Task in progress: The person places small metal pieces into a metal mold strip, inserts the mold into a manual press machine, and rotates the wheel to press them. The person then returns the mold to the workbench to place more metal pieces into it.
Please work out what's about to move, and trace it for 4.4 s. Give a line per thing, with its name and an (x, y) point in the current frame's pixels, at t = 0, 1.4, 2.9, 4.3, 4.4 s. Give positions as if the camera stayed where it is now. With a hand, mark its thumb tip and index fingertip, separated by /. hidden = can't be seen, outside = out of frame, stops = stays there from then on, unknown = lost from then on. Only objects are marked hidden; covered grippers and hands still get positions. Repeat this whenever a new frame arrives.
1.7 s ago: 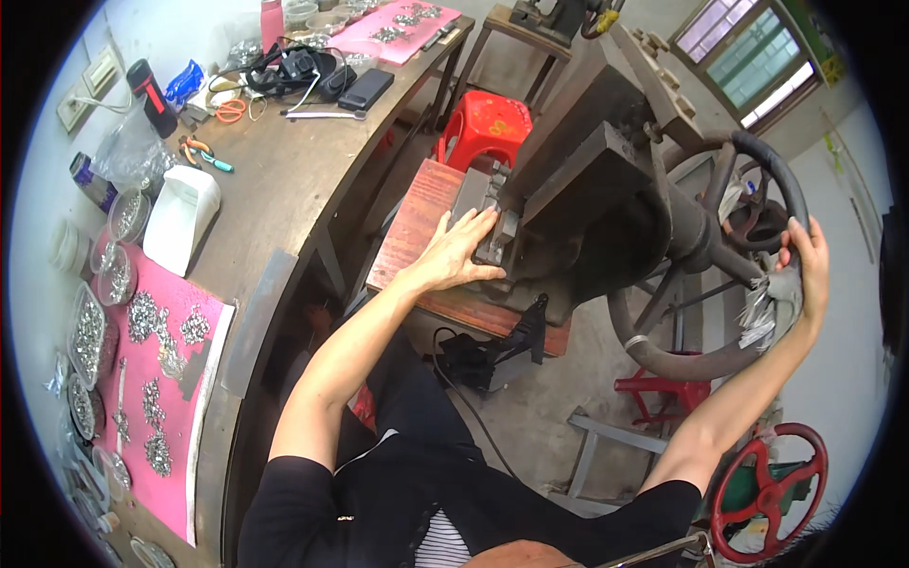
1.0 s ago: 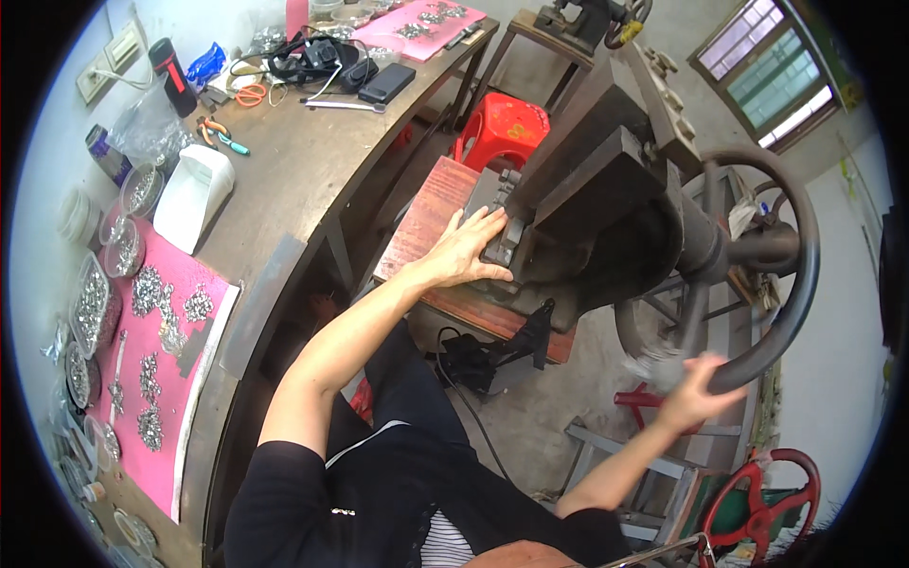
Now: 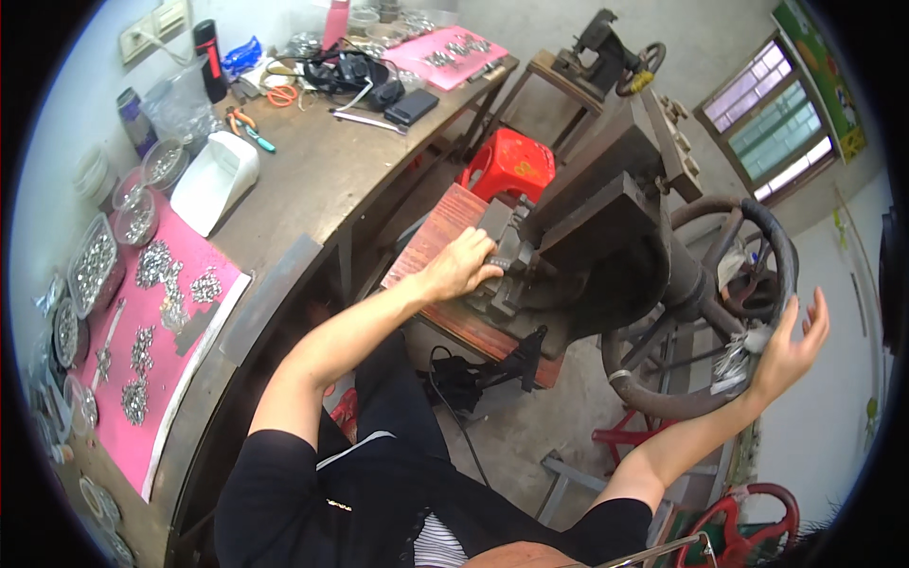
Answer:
long dark metal mold strip: (503, 248) (207, 376) (196, 406) (191, 412) (190, 414)
left hand: (496, 272)/(487, 255) (190, 390)/(183, 385) (204, 413)/(179, 404) (202, 414)/(176, 404) (197, 402)/(173, 391)
right hand: (791, 299)/(808, 288) (225, 372)/(203, 343) (217, 359)/(206, 359) (239, 219)/(238, 196) (236, 257)/(231, 251)

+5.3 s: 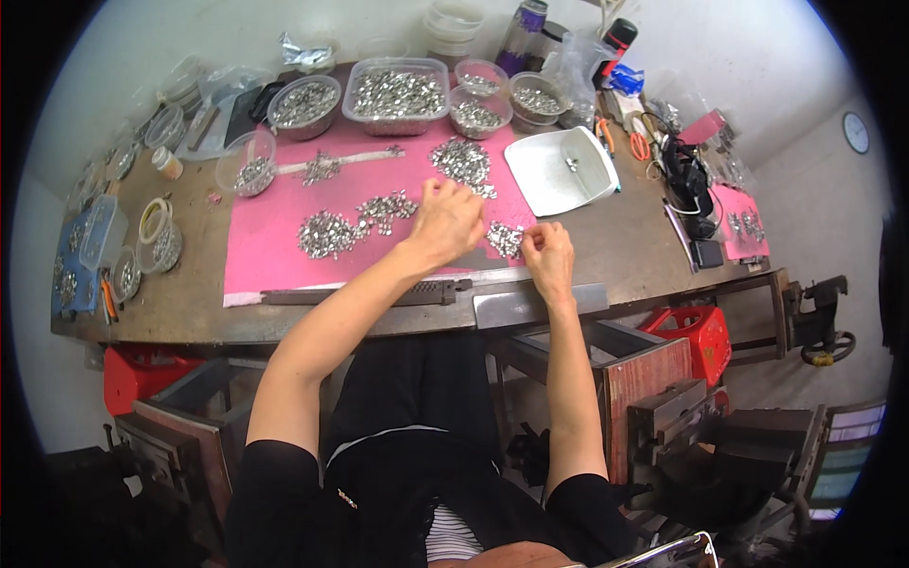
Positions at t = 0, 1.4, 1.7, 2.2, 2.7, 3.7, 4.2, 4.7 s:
left hand: (476, 225)/(473, 217) (423, 288)/(421, 283) (421, 290)/(420, 285) (435, 285)/(428, 270) (417, 288)/(415, 282) (412, 285)/(418, 273) (427, 289)/(427, 270) (421, 290)/(424, 275)
right hand: (528, 236)/(530, 236) (486, 288)/(478, 276) (520, 283)/(517, 272) (523, 255)/(529, 256) (529, 260)/(529, 257) (437, 294)/(435, 283) (511, 224)/(511, 220) (508, 200)/(511, 197)

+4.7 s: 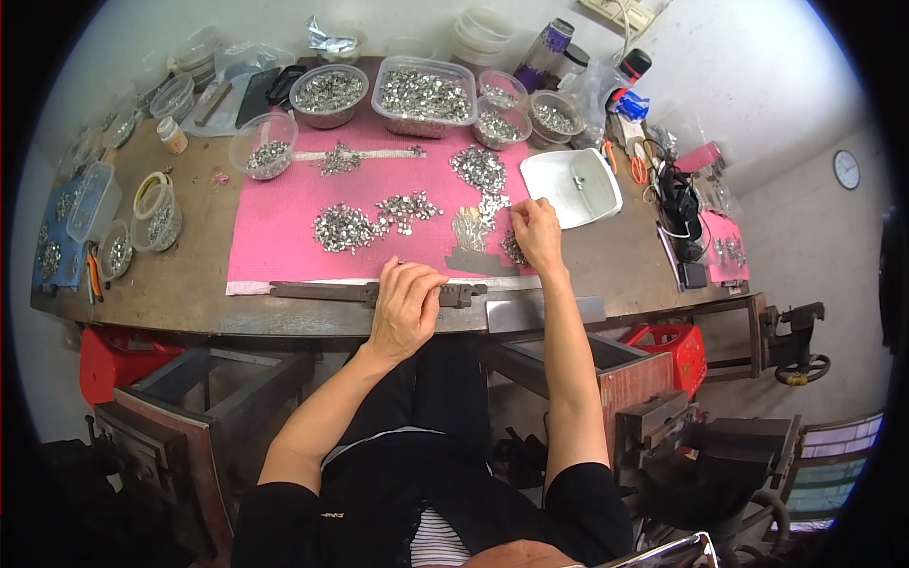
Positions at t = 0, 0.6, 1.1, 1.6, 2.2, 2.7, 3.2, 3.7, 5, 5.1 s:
left hand: (434, 291)/(440, 277) (435, 291)/(442, 277) (435, 290)/(442, 275) (423, 301)/(418, 278) (396, 302)/(372, 255) (419, 305)/(397, 255) (369, 254)/(368, 249) (367, 254)/(368, 247) (390, 282)/(388, 277) (401, 290)/(398, 284)
right hand: (516, 211)/(519, 208) (511, 211)/(519, 213) (463, 294)/(467, 289) (463, 291)/(469, 283) (452, 277)/(454, 265) (420, 256)/(399, 242) (396, 247)/(391, 242) (396, 246)/(396, 241) (425, 272)/(427, 266) (424, 285)/(427, 280)

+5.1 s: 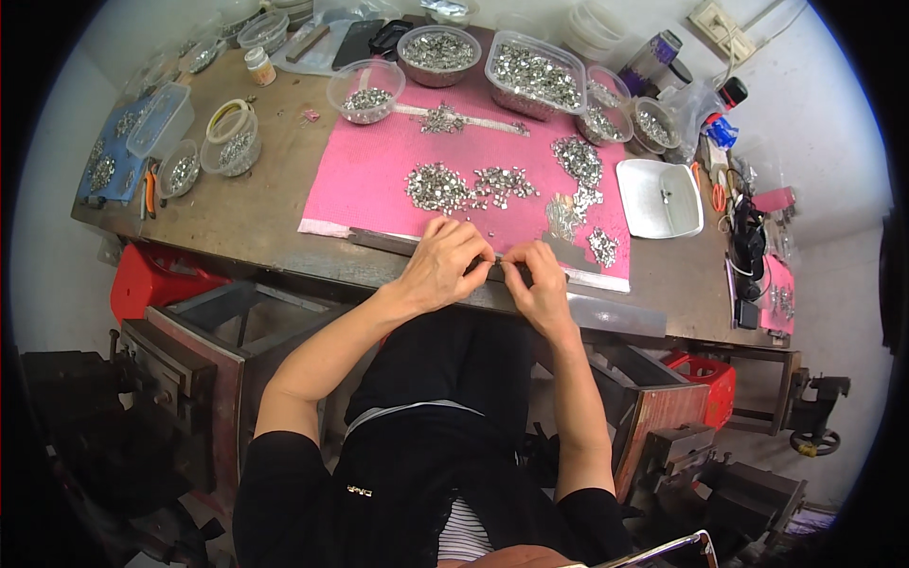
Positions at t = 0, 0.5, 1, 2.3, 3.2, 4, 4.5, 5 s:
left hand: (484, 263)/(482, 257) (484, 266)/(491, 255) (473, 233)/(471, 194) (465, 220)/(465, 216) (493, 268)/(495, 261) (460, 227)/(459, 224) (463, 227)/(459, 225) (455, 230)/(452, 227)
right hand: (507, 263)/(511, 259) (505, 268)/(505, 261) (494, 221)/(488, 207) (485, 211)/(486, 207) (512, 273)/(514, 264) (508, 274)/(508, 265) (484, 201)/(485, 197) (476, 204)/(479, 198)

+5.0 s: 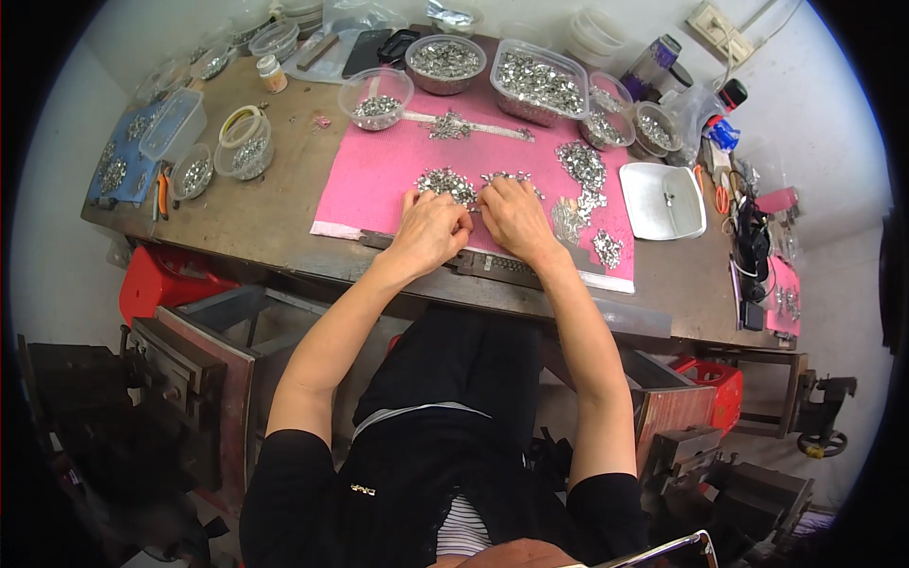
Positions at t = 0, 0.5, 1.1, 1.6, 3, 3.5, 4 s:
left hand: (463, 232)/(461, 229) (486, 248)/(485, 242) (506, 272)/(510, 263) (500, 271)/(500, 264) (507, 276)/(514, 266) (508, 273)/(511, 265) (520, 274)/(521, 266)
right hand: (484, 207)/(487, 201) (510, 226)/(516, 221) (527, 271)/(528, 263) (490, 210)/(486, 205) (535, 274)/(536, 267) (531, 270)/(537, 260) (546, 267)/(551, 259)

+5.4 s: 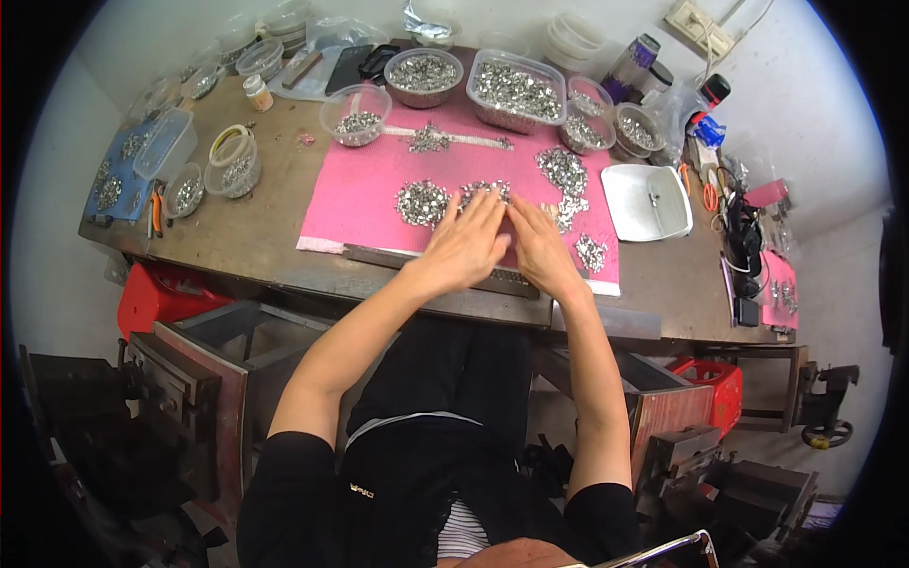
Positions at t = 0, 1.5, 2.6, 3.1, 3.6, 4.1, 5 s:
left hand: (503, 246)/(499, 207) (482, 236)/(478, 230) (471, 278)/(473, 266) (483, 281)/(482, 270) (478, 259)/(474, 253) (469, 242)/(463, 236) (472, 255)/(469, 250)
right hand: (515, 242)/(506, 211) (503, 237)/(506, 230) (490, 277)/(493, 268) (493, 234)/(502, 233) (496, 236)/(503, 236) (491, 236)/(499, 235) (497, 275)/(501, 273)

